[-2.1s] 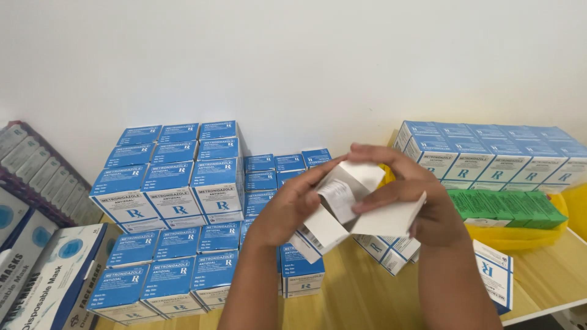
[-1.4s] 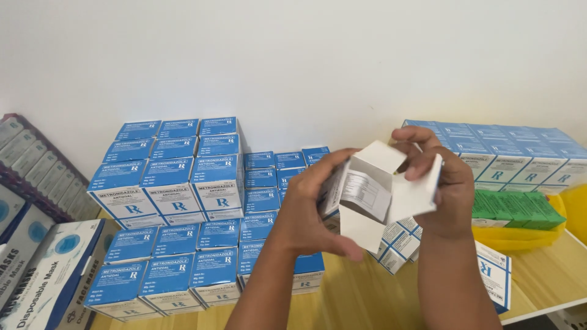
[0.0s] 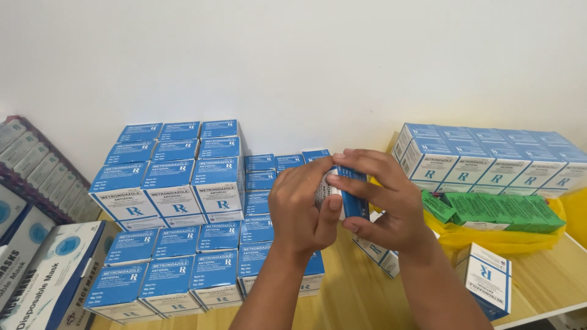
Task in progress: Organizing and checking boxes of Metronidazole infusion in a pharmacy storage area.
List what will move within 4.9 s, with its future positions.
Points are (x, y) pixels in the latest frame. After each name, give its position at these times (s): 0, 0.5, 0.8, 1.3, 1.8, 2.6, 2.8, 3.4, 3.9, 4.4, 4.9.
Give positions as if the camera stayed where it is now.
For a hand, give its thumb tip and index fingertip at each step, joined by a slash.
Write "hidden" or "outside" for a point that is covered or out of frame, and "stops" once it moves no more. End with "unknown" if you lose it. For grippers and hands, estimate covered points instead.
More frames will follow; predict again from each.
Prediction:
blue and white Metronidazole box: (344, 192) (322, 175) (321, 174) (302, 145) (259, 144) (268, 139) stops
blue and white Metronidazole box: (378, 255) (378, 255) (378, 255) (378, 255) (378, 255) (378, 255) (391, 251) hidden (384, 193) hidden hidden
left hand: (337, 190)/(333, 161) (323, 174)/(308, 150) (294, 165)/(307, 150) (274, 162)/(244, 137) (255, 182)/(232, 167) (276, 181)/(243, 143) (309, 185)/(283, 136) (366, 224)/(326, 141) (339, 202)/(336, 155) (343, 231)/(338, 144) (337, 251)/(332, 170)
right hand: (340, 222)/(336, 180) (331, 201)/(330, 185) (327, 200)/(321, 179) (311, 161)/(309, 136) (273, 148)/(277, 126) (373, 239)/(372, 199) (372, 249)/(367, 215) (347, 201)/(360, 145) (346, 194)/(351, 145) (339, 199)/(350, 155) (360, 219)/(346, 196)

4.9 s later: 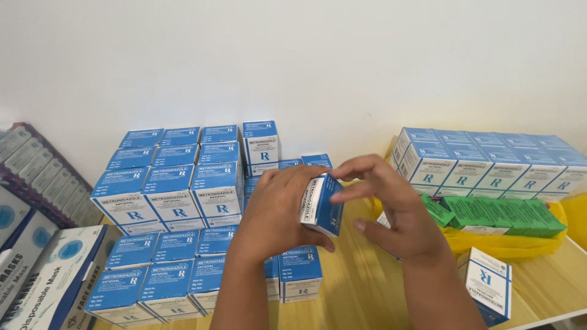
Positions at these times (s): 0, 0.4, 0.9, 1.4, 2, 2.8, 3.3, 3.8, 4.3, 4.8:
blue and white Metronidazole box: (316, 204) (322, 192) (300, 177) (294, 180) (319, 186) (300, 180) (299, 178) (313, 186) (329, 186) (317, 198)
clear plastic infusion bottle: hidden hidden hidden hidden hidden (308, 178) (307, 173) (317, 184) (332, 176) (339, 182)
left hand: (332, 254)/(326, 174) (329, 228)/(333, 171) (324, 190)/(332, 159) (315, 189)/(319, 158) (343, 217)/(316, 152) (323, 212)/(292, 147) (335, 200)/(294, 143) (333, 218)/(315, 143) (352, 218)/(319, 155) (348, 229)/(321, 164)
right hand: (353, 222)/(338, 200) (328, 203)/(328, 164) (328, 192)/(328, 156) (352, 186)/(345, 149) (352, 170)/(333, 177) (319, 211)/(313, 172) (319, 194)/(322, 160) (330, 213)/(322, 151) (345, 173)/(338, 163) (361, 164)/(357, 160)

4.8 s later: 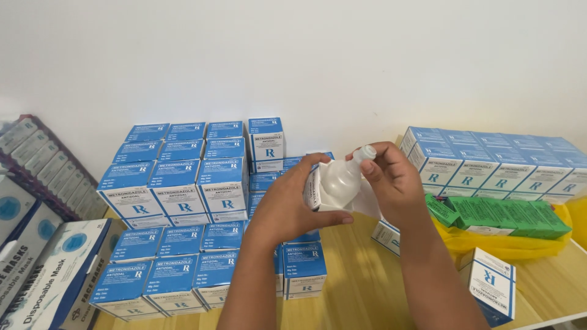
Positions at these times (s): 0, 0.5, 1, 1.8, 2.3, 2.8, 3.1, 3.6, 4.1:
blue and white Metronidazole box: (326, 192) (323, 229) (324, 198) (329, 193) (324, 182) (324, 185) (326, 178) (306, 178) (265, 158)
clear plastic infusion bottle: (343, 180) (342, 198) (322, 182) (329, 177) hidden hidden hidden hidden hidden
left hand: (352, 226)/(325, 162) (345, 244)/(344, 178) (338, 228)/(307, 144) (353, 220)/(325, 165) (348, 192)/(322, 162) (352, 204)/(324, 146) (351, 201)/(312, 133) (318, 199)/(298, 153) (287, 177)/(266, 137)
right hand: (365, 162)/(361, 158) (357, 193)/(360, 179) (365, 182)/(367, 154) (385, 162)/(374, 131) (373, 177)/(359, 142) (336, 198)/(317, 163) (323, 200)/(323, 164) (311, 193)/(317, 164) (296, 197)/(297, 161)

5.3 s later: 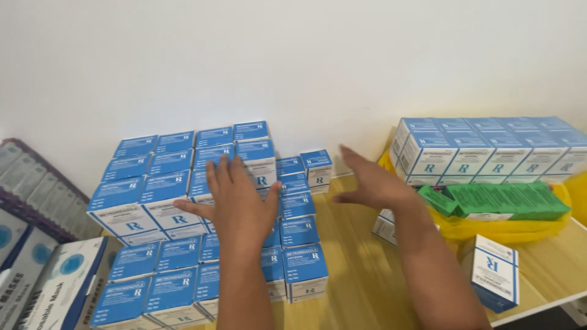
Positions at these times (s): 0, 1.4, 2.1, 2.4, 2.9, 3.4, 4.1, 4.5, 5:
blue and white Metronidazole box: (388, 227) (317, 167) (328, 210) (329, 189) (313, 169) (315, 168) (313, 170) stops
left hand: (277, 187)/(234, 158) (324, 193)/(309, 134) (336, 249)/(330, 148) (337, 219)/(329, 158) (327, 193)/(337, 150) (330, 182)/(347, 156) (326, 187)/(321, 140) (322, 177)/(331, 146) (324, 173)/(329, 147)
right hand: (337, 200)/(342, 149) (344, 176)/(355, 130) (347, 234)/(321, 195) (342, 201)/(331, 151) (342, 179)/(332, 152) (344, 183)/(340, 146) (365, 179)/(360, 133) (339, 183)/(336, 145) (337, 187)/(329, 141)

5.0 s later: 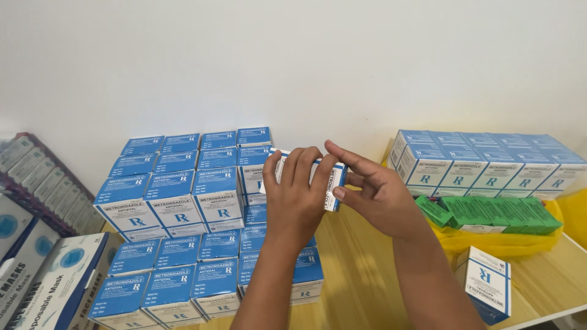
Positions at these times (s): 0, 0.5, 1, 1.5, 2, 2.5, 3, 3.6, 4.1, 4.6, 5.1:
blue and white Metronidazole box: (310, 179) (306, 179) (310, 175) (315, 179) (311, 178) (314, 184) (314, 186) (320, 189) (323, 190) (318, 189) (314, 187)
left hand: (324, 178)/(329, 154) (319, 181)/(321, 151) (327, 196)/(297, 145) (344, 210)/(300, 148) (332, 201)/(295, 145) (328, 199)/(307, 137) (339, 210)/(318, 159) (339, 215)/(332, 155) (339, 217)/(325, 172) (342, 217)/(316, 166) (338, 213)/(308, 161)
right hand: (336, 192)/(329, 148) (339, 190)/(332, 146) (355, 169)/(354, 166) (346, 173)/(341, 172) (324, 209)/(337, 168) (319, 216)/(326, 153) (324, 204)/(322, 175) (328, 202)/(327, 176) (342, 200)/(332, 188) (340, 184)/(336, 166) (392, 158)/(380, 146)

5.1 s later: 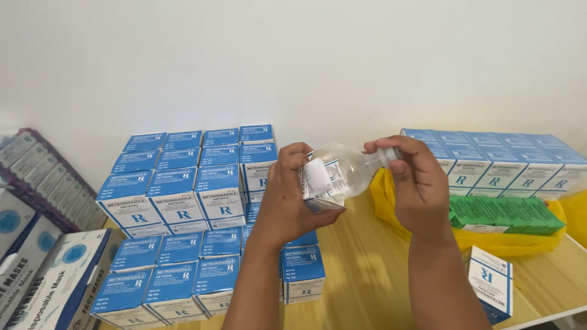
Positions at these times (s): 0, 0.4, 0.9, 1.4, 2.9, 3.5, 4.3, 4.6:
blue and white Metronidazole box: (316, 185) (316, 186) (319, 184) (322, 192) (310, 195) (328, 207) (332, 208) (331, 201)
left hand: (339, 212)/(310, 159) (338, 212)/(309, 158) (344, 210)/(300, 159) (343, 214)/(326, 177) (309, 194)/(303, 164) (337, 213)/(327, 171) (368, 234)/(337, 174) (367, 238)/(334, 167)
right hand: (394, 157)/(382, 145) (393, 154)/(381, 143) (339, 177)/(337, 160) (337, 195)/(342, 156) (342, 248)/(320, 193) (356, 224)/(352, 193) (340, 224)/(328, 192) (327, 222)/(320, 183)

